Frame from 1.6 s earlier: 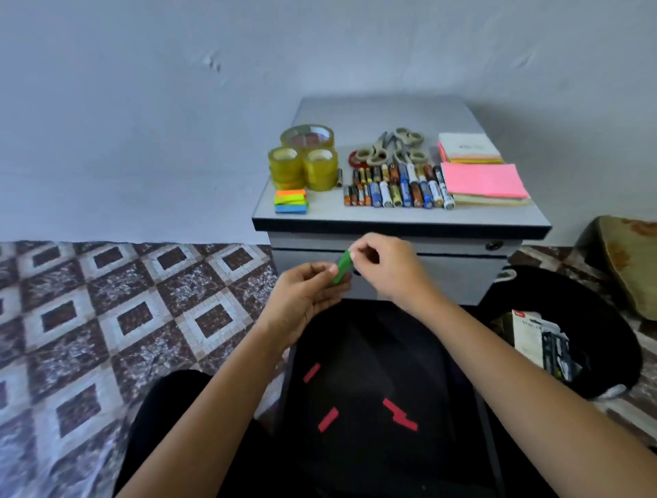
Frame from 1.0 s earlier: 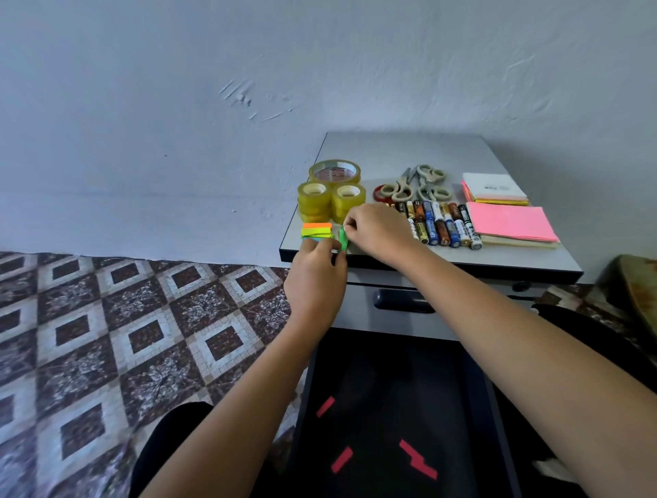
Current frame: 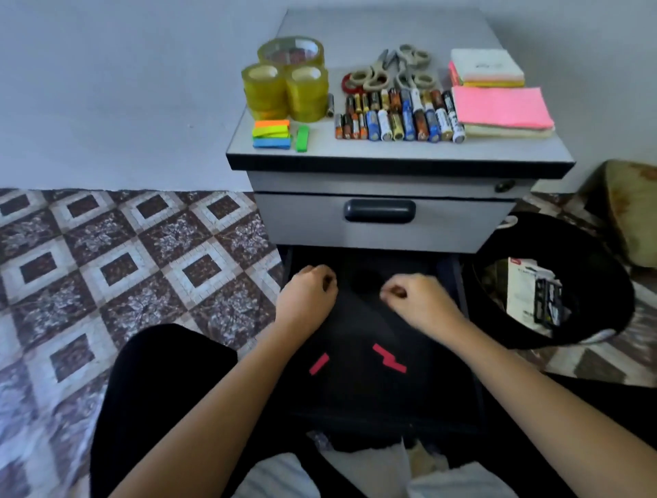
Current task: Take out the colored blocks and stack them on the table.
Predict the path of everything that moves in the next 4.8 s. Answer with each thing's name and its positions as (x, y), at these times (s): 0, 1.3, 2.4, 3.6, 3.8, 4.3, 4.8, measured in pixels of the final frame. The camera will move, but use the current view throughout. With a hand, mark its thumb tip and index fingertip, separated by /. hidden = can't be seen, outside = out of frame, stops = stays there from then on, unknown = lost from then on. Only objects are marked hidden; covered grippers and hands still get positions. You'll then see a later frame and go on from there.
pink sticky tab: hidden (311, 319) (335, 341) hidden hidden hidden hidden
pink sticky tab: (319, 363) hidden (333, 349) hidden hidden hidden hidden
pink sticky tab bunch: (389, 358) (373, 362) (358, 368) (363, 350) (370, 360) (381, 368) (378, 367)
left hand: (331, 279)/(332, 274) (305, 331)/(306, 330) (329, 344)/(334, 339) (358, 348)/(360, 349) (365, 357)/(369, 356) (368, 361)/(375, 360) (366, 362)/(374, 361)
right hand: (382, 295)/(380, 294) (386, 361)/(384, 358) (370, 367)/(369, 362) (360, 346)/(361, 340) (362, 355)/(364, 349) (375, 361)/(380, 359) (375, 362)/(379, 360)

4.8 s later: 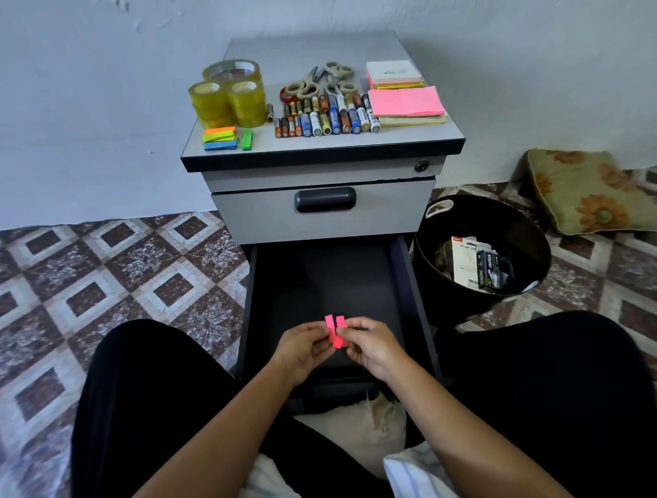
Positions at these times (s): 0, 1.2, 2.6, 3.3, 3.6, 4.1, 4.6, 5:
pink sticky tab bunch: (337, 331) (338, 329) (332, 317) (276, 134) (261, 135) stops
left hand: (328, 331)/(334, 328) (333, 324)/(338, 322) (328, 313)/(336, 310) (272, 144)/(274, 146) (262, 139)/(264, 142) (248, 155)/(251, 149) (311, 328)/(316, 317) (297, 406)/(318, 375)
right hand: (336, 330)/(338, 326) (340, 319)/(337, 317) (336, 309)/(330, 301) (275, 119)/(275, 121) (258, 120)/(259, 122) (257, 104)/(257, 115) (338, 287)/(334, 289) (376, 397)/(356, 378)

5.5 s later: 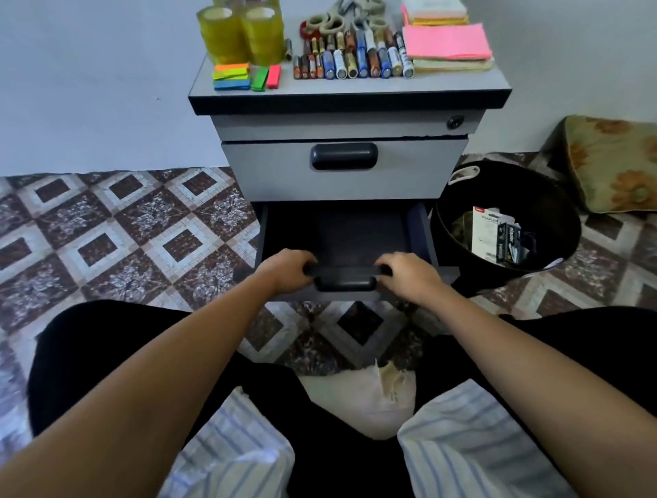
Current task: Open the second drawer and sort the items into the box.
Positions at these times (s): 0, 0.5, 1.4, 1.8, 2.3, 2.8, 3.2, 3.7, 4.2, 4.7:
gray drawer with black interior: (345, 252) (344, 220) (346, 235) (346, 235) (346, 235) hidden hidden hidden hidden hidden
gray drawer with cardboard dividers: (344, 166) (344, 166) (346, 166) (347, 198) (346, 203) (350, 260) (349, 278) (349, 256) stops
small yellowish tape roll: (218, 20) (218, 20) (218, 20) (218, 20) (218, 20) (218, 20) (218, 20) (218, 20) (219, 18) (303, 190)
small yellowish tape roll: (261, 18) (261, 18) (261, 18) (261, 18) (261, 18) (261, 18) (261, 18) (261, 18) (263, 9) (353, 104)
left hand: (312, 274)/(317, 255) (309, 216)/(260, 223) (312, 159)/(331, 157) (306, 195)/(332, 203) (300, 161)/(296, 175) (308, 237)/(288, 266) (307, 275)/(298, 299) (223, 31)/(213, 16) (230, 18)/outside (315, 198)/(307, 178)
right hand: (377, 276)/(375, 263) (374, 218)/(422, 226) (380, 148)/(370, 154) (388, 187)/(373, 192) (363, 160)/(369, 180) (361, 248)/(374, 270) (361, 286)/(371, 306) (277, 38)/(282, 36) (251, 16)/outside (345, 112)/(366, 67)

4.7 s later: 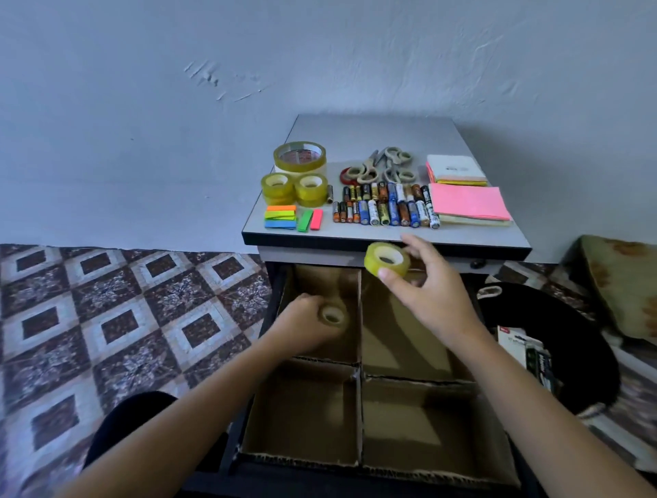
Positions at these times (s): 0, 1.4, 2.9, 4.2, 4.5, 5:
small yellowish tape roll: (332, 315) (307, 303) hidden hidden hidden hidden
small yellowish tape roll: (387, 260) hidden (336, 305) hidden hidden hidden
small yellowish tape roll: (277, 186) (277, 186) (311, 280) (305, 298) stops
small yellowish tape roll: (311, 187) (311, 187) (361, 230) hidden hidden (342, 299)
left hand: (343, 328)/(336, 303) (282, 305)/(270, 284) (324, 293)/(311, 261) (281, 303)/(271, 282) (281, 305)/(272, 284) (280, 186)/(266, 171)
right hand: (380, 267)/(399, 228) (321, 306)/(321, 294) (350, 242)/(371, 202) (318, 304)/(320, 281) (308, 307)/(316, 282) (310, 182)/(315, 177)

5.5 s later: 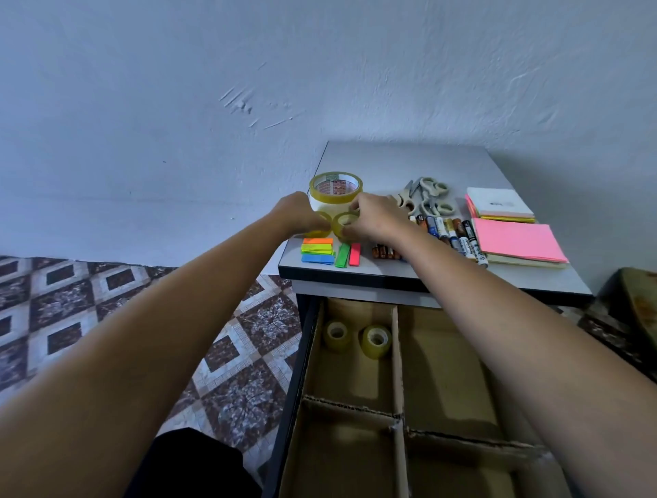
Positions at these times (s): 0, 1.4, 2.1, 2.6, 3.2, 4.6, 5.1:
small yellowish tape roll: (319, 223) hidden (338, 328) stops
small yellowish tape roll: (346, 225) (414, 345) (391, 338) (377, 334) stops
large thin yellowish tape roll: (336, 186) (336, 186) (336, 186) (336, 186) (332, 184) (433, 300) (420, 333)
wide white tape roll: (335, 204) (335, 204) (335, 204) (335, 204) (335, 204) (357, 363) (359, 374)
left hand: (326, 227)/(311, 223) (376, 334)/(363, 312) (310, 345)/(304, 320) (273, 252)/(269, 235) (290, 187)/(287, 180) (389, 374)/(348, 336) (372, 384)/(354, 354)
right hand: (342, 227)/(352, 213) (406, 352)/(417, 321) (334, 333)/(347, 311) (355, 273)/(349, 275) (310, 192)/(331, 161) (421, 310)/(428, 259) (406, 342)/(417, 294)

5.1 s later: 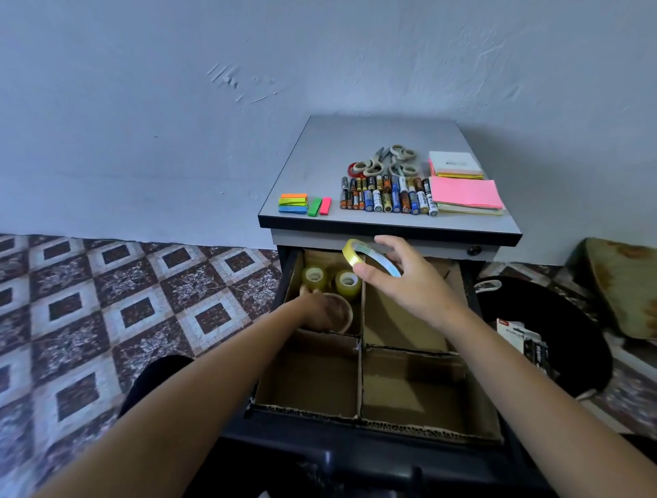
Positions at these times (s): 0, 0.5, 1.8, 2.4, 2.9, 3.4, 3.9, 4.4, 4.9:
large thin yellowish tape roll: (372, 260) (324, 295) (326, 313) stops
small gray battery: (345, 184) (345, 184) (345, 184) (334, 183) (314, 177) (348, 184) (349, 181) (327, 169) (322, 168)
small black and gold battery: (359, 185) (359, 185) (359, 185) (359, 185) (359, 185) (359, 185) (355, 182) (332, 171) (328, 171)
left hand: (339, 315)/(326, 295) (286, 292)/(279, 274) (321, 164)/(321, 165) (336, 178)/(335, 173) (317, 171)/(314, 172) (355, 184)/(346, 178) (353, 180)/(350, 177) (335, 165)/(329, 164) (328, 165)/(323, 163)
right hand: (356, 261)/(371, 231) (312, 310)/(312, 270) (375, 182)/(369, 186) (359, 164)/(371, 174) (343, 189)/(354, 175) (367, 162)/(374, 161) (365, 172)/(375, 170) (359, 171)/(368, 168) (346, 184)/(355, 176)

